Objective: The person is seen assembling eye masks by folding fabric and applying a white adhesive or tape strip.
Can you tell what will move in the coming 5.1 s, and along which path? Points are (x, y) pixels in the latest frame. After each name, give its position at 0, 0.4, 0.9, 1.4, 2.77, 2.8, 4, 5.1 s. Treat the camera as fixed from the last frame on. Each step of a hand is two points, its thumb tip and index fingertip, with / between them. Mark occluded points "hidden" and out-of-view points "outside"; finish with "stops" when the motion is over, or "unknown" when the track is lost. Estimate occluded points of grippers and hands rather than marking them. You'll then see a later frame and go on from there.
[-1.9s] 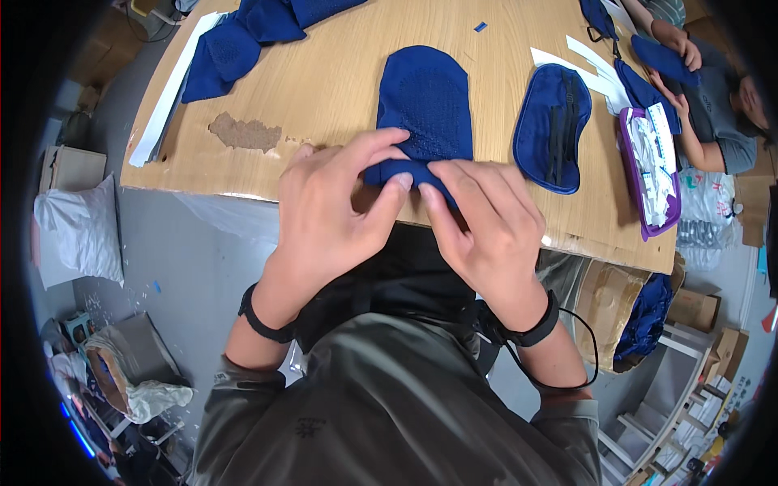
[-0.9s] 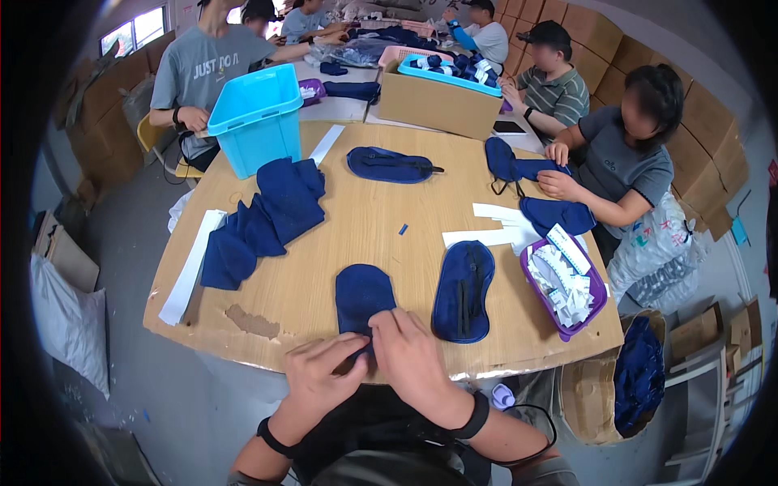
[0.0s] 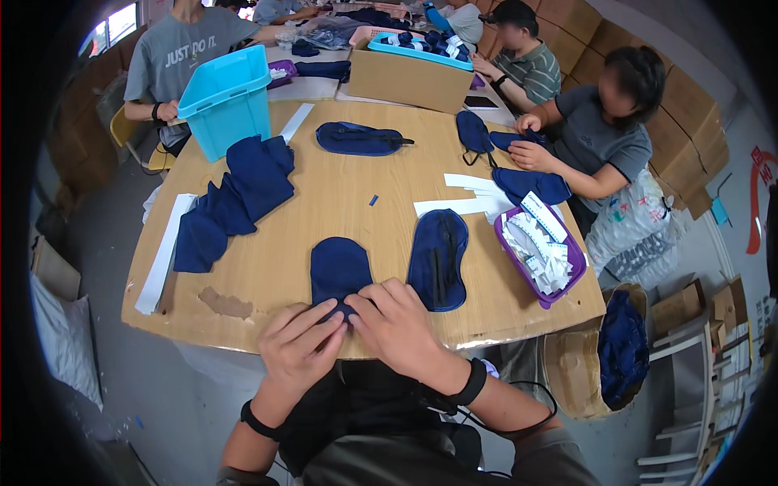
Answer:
navy fabric piece: (340, 284) (335, 290) (341, 295) (336, 293) (334, 299) (334, 297) (338, 315) (342, 312)
left hand: (334, 323)/(333, 309) (336, 335)/(338, 314) (334, 339)/(339, 322) (339, 324)/(331, 308) (343, 323)/(343, 311) (342, 321)/(341, 309) (345, 330)/(345, 313) (340, 322)/(342, 305)
right hand: (357, 319)/(352, 299) (357, 316)/(357, 306) (368, 341)/(362, 318) (364, 321)/(360, 301) (361, 332)/(359, 309) (360, 330)/(358, 307) (367, 328)/(359, 307) (365, 325)/(360, 299)

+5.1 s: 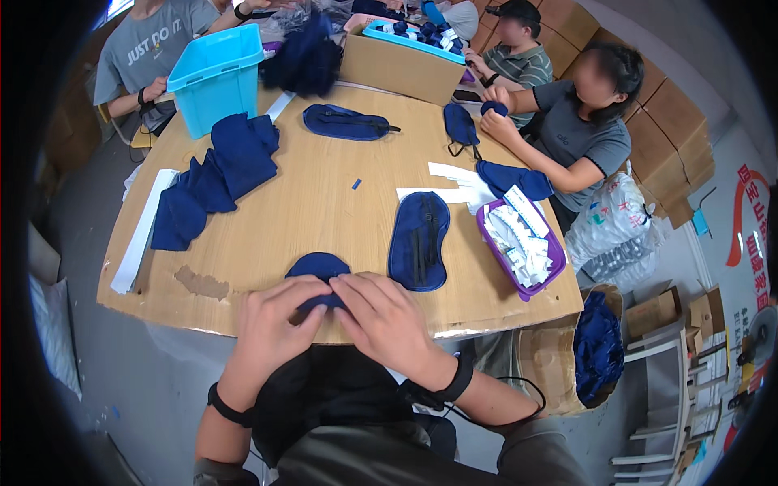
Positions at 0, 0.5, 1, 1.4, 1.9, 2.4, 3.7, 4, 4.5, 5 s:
navy fabric piece: (320, 296) (320, 287) (326, 288) (334, 283) (341, 278) (335, 269) (295, 377) (296, 375) (296, 360) (301, 376)
left hand: (317, 307)/(320, 289) (316, 309)/(322, 291) (324, 296)/(325, 275) (321, 301)/(323, 280) (334, 264)/(334, 255) (330, 285)/(330, 256) (300, 376)/(286, 350) (289, 382)/(292, 350) (286, 358)/(283, 344) (292, 371)/(288, 363)
right hand: (343, 310)/(339, 284) (339, 302)/(336, 283) (346, 283)/(346, 272) (343, 293)/(340, 274) (354, 285)/(345, 251) (342, 279)/(338, 253) (301, 386)/(298, 361) (299, 383)/(288, 358) (302, 360)/(294, 335) (310, 379)/(295, 353)

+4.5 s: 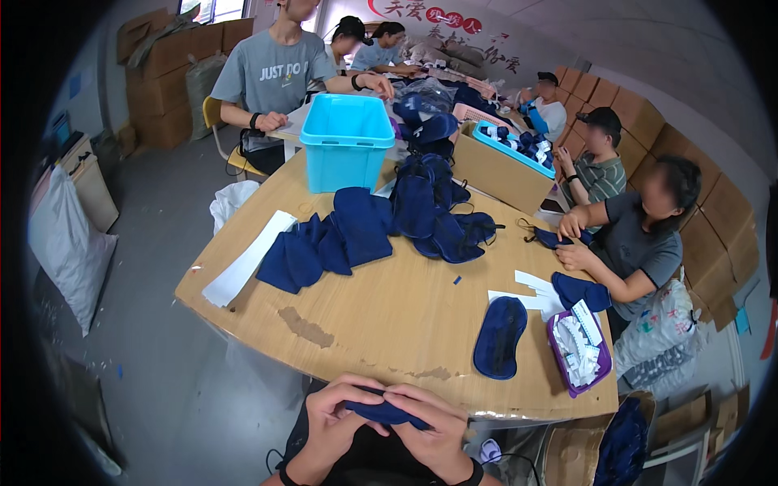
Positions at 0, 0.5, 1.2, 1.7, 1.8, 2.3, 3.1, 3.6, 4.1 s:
navy fabric piece: (384, 412) (387, 425) (391, 441) (403, 444) (400, 434) (401, 410) (385, 369) (364, 350) (352, 306)
left hand: (375, 408)/(377, 397) (378, 419)/(379, 413) (382, 435)/(382, 424) (400, 439)/(395, 425) (401, 434)/(396, 409) (407, 422)/(410, 390) (388, 385)/(389, 356) (365, 367)/(365, 339) (339, 318)/(346, 292)
right hand: (387, 413)/(391, 392) (391, 429)/(391, 406) (388, 445)/(392, 418) (399, 448)/(403, 422) (403, 445)/(408, 420) (411, 413)/(413, 394) (404, 373)/(403, 361) (485, 365)/(470, 366) (535, 358)/(523, 359)

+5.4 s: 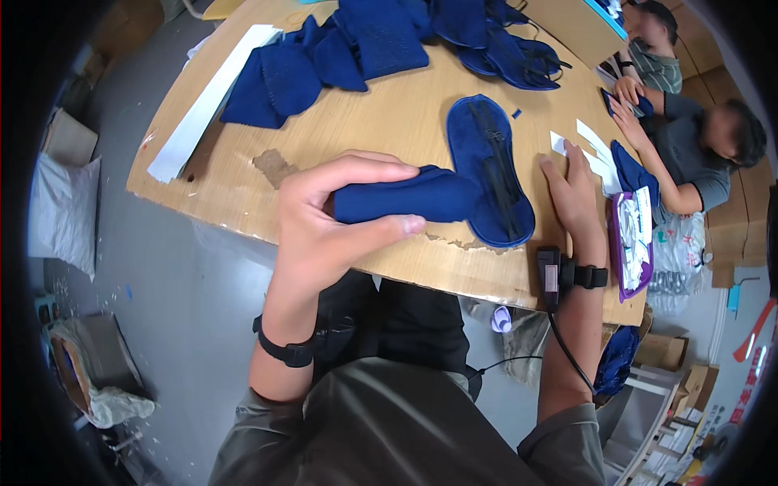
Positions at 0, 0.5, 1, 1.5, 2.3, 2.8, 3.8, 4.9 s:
navy fabric piece: (405, 199) (401, 207) (402, 231) (404, 222) (637, 245) (600, 201) hidden hidden
white paper label strip: (582, 157) (564, 157) (581, 157) (598, 132) (719, 121) (744, 142) hidden hidden
left hand: (413, 228)/(407, 177) (410, 234)/(403, 188) (406, 254)/(409, 211) (404, 254)/(402, 207) (618, 286)/(660, 231) (576, 216)/(612, 187) unknown
right hand: (547, 160)/(567, 146) (545, 160)/(571, 150) (567, 163)/(582, 134) (591, 142)/(595, 124) (717, 126)/(687, 135) (744, 144)/(694, 170) (613, 83)/(613, 28) (582, 68)/(622, 38)

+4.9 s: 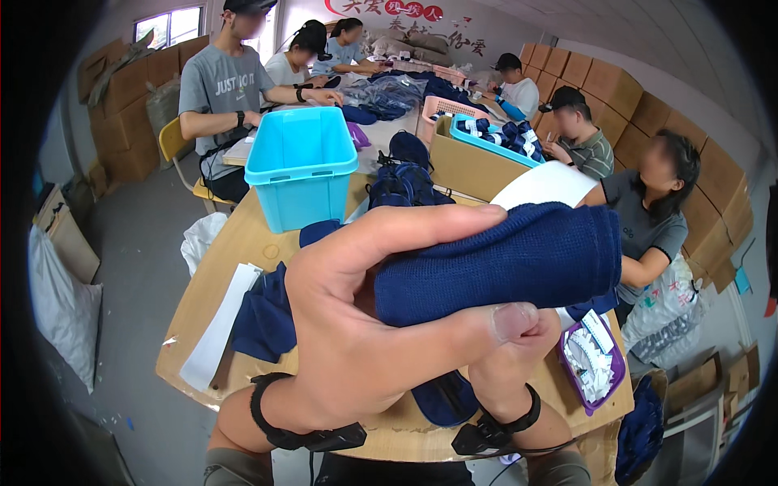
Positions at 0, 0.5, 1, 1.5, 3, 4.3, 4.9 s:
navy fabric piece: (498, 265) (483, 276) (489, 386) (507, 395) (498, 280) (497, 282) (505, 293)
white paper label strip: (541, 190) (345, 190) (543, 341) (554, 366) (382, 204) (458, 165) (500, 225)
left hand: (496, 353)/(481, 223) (491, 350)/(485, 224) (481, 417)/(518, 371) (499, 425)/(544, 314) (432, 343)/(457, 186) (490, 328)/(421, 173) (483, 364)/(500, 266)
right hand: (451, 326)/(486, 274) (530, 295)/(523, 278) (597, 326)/(587, 320) (555, 367)/(594, 263) (535, 270)/(560, 230) (496, 293)/(522, 249) (495, 316)/(526, 244)

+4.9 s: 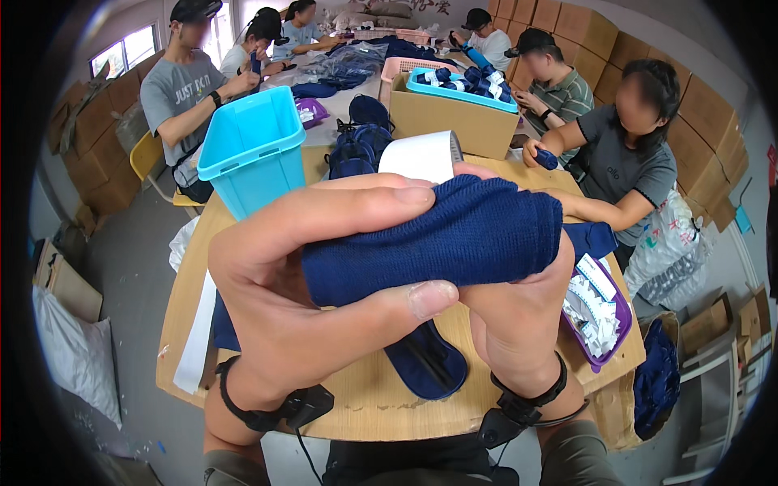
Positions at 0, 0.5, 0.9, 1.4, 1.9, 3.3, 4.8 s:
navy fabric piece: (432, 243) (368, 149) (197, 162) (187, 187) hidden (404, 392) (418, 412)
white paper label strip: (421, 158) (445, 208) (373, 279) (367, 277) (399, 259) (419, 310) (419, 310)
left hand: (423, 337)/(410, 207) (256, 222)/(226, 108) (197, 176)/(198, 129) (247, 185)/(241, 125) (330, 219)/(315, 149) (406, 408)/(403, 381) (420, 426)/(422, 402)
right hand: (433, 274)/(461, 178) (455, 214)/(446, 192) (450, 241)/(446, 224) (420, 312)/(406, 277) (451, 284)/(460, 287) (446, 390)/(431, 368) (437, 424)/(432, 400)

